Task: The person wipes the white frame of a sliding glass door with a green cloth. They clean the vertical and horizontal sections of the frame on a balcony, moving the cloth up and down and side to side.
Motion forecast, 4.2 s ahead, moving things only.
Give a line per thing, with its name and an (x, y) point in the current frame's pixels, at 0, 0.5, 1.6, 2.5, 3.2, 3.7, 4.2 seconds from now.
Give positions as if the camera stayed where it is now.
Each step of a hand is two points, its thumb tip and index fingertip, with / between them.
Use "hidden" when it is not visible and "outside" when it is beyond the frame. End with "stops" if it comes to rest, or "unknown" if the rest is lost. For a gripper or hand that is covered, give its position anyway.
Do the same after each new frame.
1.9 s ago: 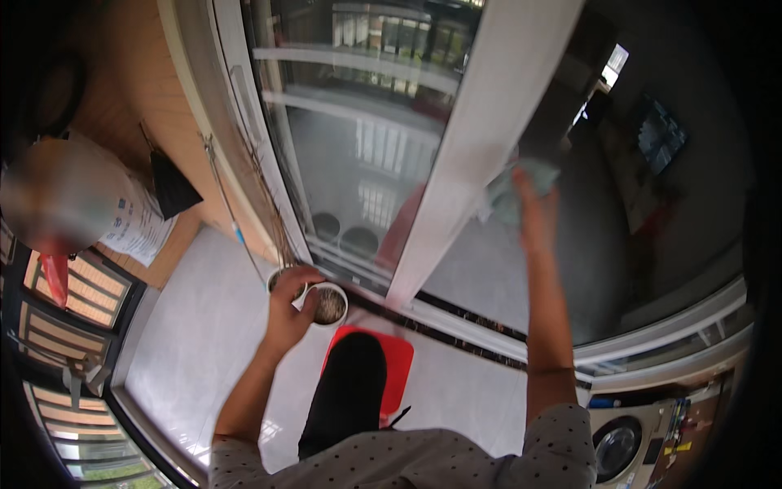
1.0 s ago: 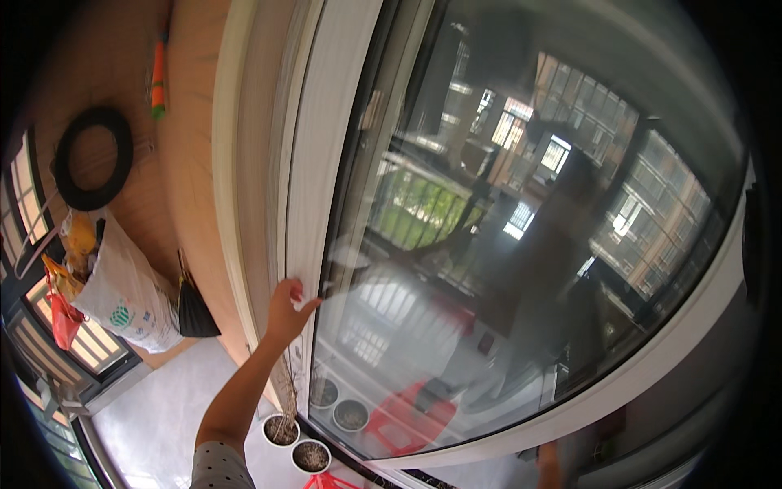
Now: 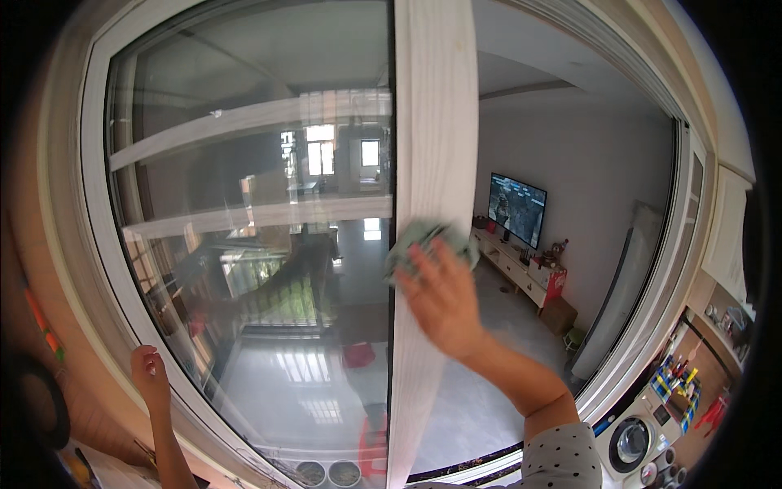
green cloth: (430, 248) outside (451, 138) outside (141, 28) (97, 147) (100, 205)
left hand: (153, 357)/(151, 350) (115, 321)/(114, 317) (102, 332)/(103, 330) (119, 324)/(119, 321) stops
right hand: (417, 291)/(402, 275) outside (464, 129)/(460, 101) outside (124, 36)/(128, 31) (103, 154)/(99, 149) (109, 211)/(108, 211)

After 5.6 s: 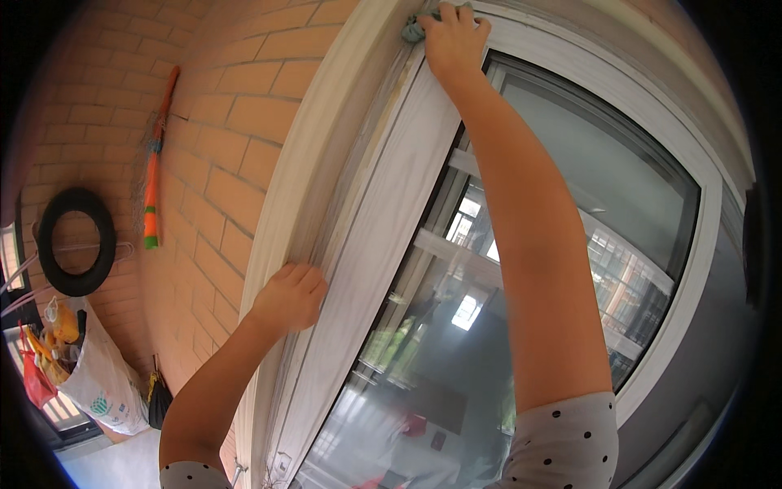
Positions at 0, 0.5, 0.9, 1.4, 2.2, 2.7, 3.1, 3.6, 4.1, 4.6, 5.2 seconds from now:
green cloth: (428, 24) (434, 4) (613, 48) (532, 36) (638, 84) (681, 135) (713, 175) (677, 309) (672, 294) (664, 324) (691, 272)
left hand: (310, 297)/(314, 290) (309, 298)/(313, 295) (304, 294)/(311, 289) (303, 296)/(309, 291) (299, 291)/(302, 290) (284, 289)/(288, 285) (280, 282)/(283, 279) (615, 376)/(632, 375) (630, 388)/(640, 390) (629, 386)/(638, 387) (623, 383)/(635, 383)
right hand: (434, 28)/(431, 20) (452, 6)/(447, 0) (620, 58)/(617, 47) (541, 32)/(536, 24) (647, 96)/(641, 80) (684, 147)/(687, 128) (712, 183)/(717, 166) (686, 306)/(688, 297) (671, 299)/(663, 279) (673, 318)/(663, 306) (693, 281)/(689, 265)

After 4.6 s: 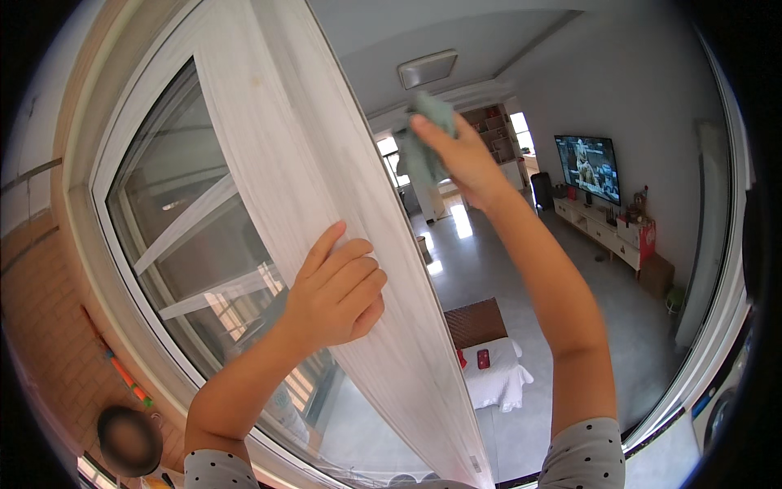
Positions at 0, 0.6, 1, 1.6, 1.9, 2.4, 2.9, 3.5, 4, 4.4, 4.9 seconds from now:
green cloth: (425, 137) (292, 88) (282, 54) (272, 13) (381, 240) (318, 61) outside (422, 314) (333, 231) (456, 428) (497, 415)
left hand: (365, 286)/(377, 280) (347, 290)/(359, 281) (364, 291)/(368, 280) (365, 290)/(370, 281) (354, 291)/(355, 285) (359, 293)/(359, 293) (360, 295)/(357, 295) (356, 291)/(354, 291) (342, 290)/(340, 285) (340, 283)/(343, 276) (466, 438)/(464, 425)
right hand: (409, 124)/(414, 117) (286, 100)/(298, 80) outside (269, 33)/(290, 13) (389, 250)/(385, 206) (334, 81)/(309, 50) (293, 11)/outside (429, 328)/(409, 300) (352, 262)/(342, 216) (454, 439)/(456, 420) (517, 402)/(497, 394)

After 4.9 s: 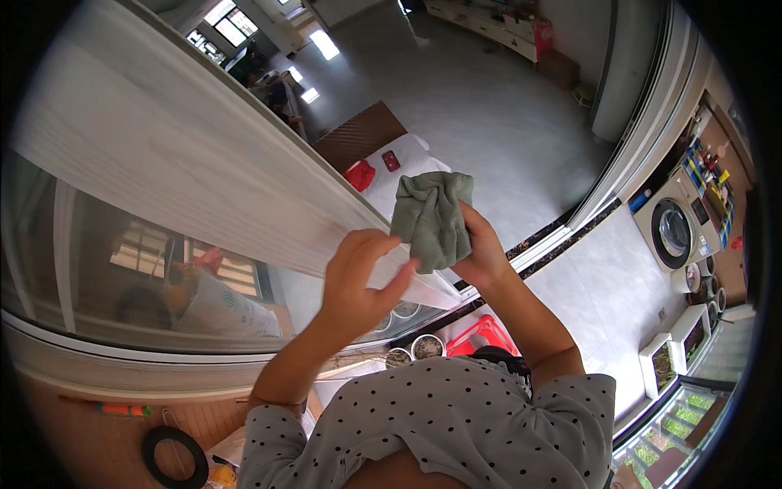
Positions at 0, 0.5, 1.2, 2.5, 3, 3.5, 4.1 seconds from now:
green cloth: (433, 218) (428, 252) (447, 246) (415, 265) (355, 208) (324, 167) (358, 155)
white-framed sliding glass door: (263, 128) (263, 128) (263, 128) (263, 128) (263, 128) (263, 128) (282, 103)
left hand: (407, 264)/(396, 248) (385, 230)/(386, 229) (449, 276)/(443, 229) (270, 244)/(294, 237) (277, 242)/(295, 234) (289, 234)/(310, 226) (296, 226)/(316, 224)
right hand: (452, 195)/(421, 191) (449, 214)/(418, 222) (453, 234)/(441, 215) (415, 273)/(415, 259) (364, 214)/(358, 194) (307, 176)/(292, 182) (345, 174)/(322, 170)

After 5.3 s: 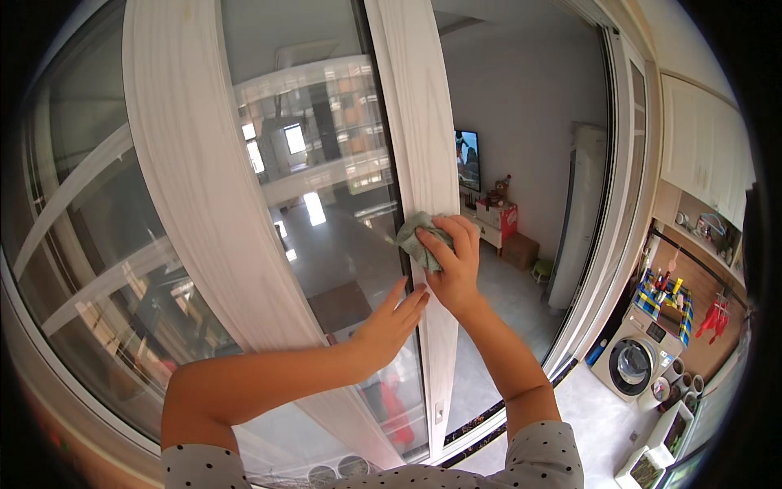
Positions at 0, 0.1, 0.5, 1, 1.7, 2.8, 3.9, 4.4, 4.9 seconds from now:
green cloth: (423, 241) (415, 222) (378, 10) outside outside hidden hidden hidden outside
left hand: (392, 331)/(415, 305) (388, 336)/(403, 313) (397, 344)/(399, 315) (404, 346)/(404, 316) (408, 351)/(398, 323) (406, 334)/(410, 313) (391, 358)/(380, 335) (397, 359)/(377, 338) (393, 355)/(374, 337)
right hand: (433, 254)/(421, 230) (426, 233)/(413, 209) (390, 42)/(384, 10) outside outside outside outside outside outside

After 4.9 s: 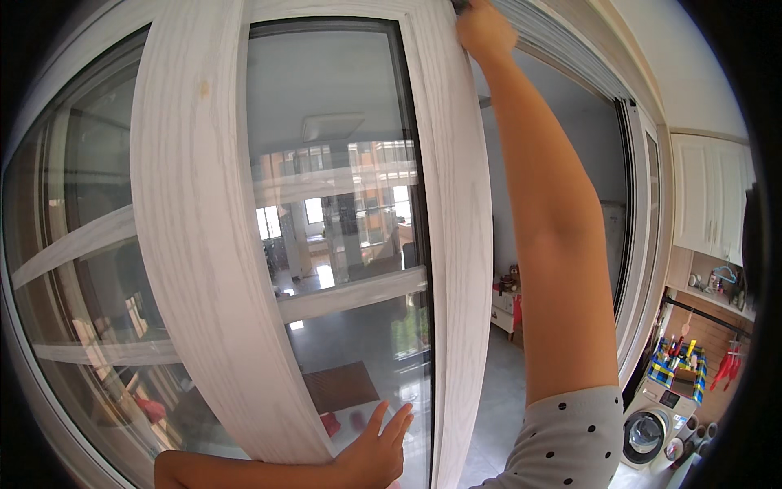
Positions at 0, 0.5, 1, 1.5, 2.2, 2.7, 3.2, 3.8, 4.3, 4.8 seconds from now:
green cloth: (461, 5) outside outside outside outside (498, 4) (548, 121) (475, 361) (452, 436) (459, 424)
left hand: (400, 462)/(383, 444) (408, 464)/(390, 442) (414, 460)/(393, 440) (410, 460)/(389, 440) (404, 455)/(395, 433) (405, 469)/(384, 443) (407, 460)/(395, 444) (441, 388)/(435, 367) (421, 369)/(427, 368) (446, 448)/(456, 396)
right hand: (473, 11)/(475, 4) outside outside outside outside (510, 15)/outside (561, 103)/(553, 96) (501, 335)/(492, 315) (473, 405)/(453, 382) (476, 401)/(466, 388)

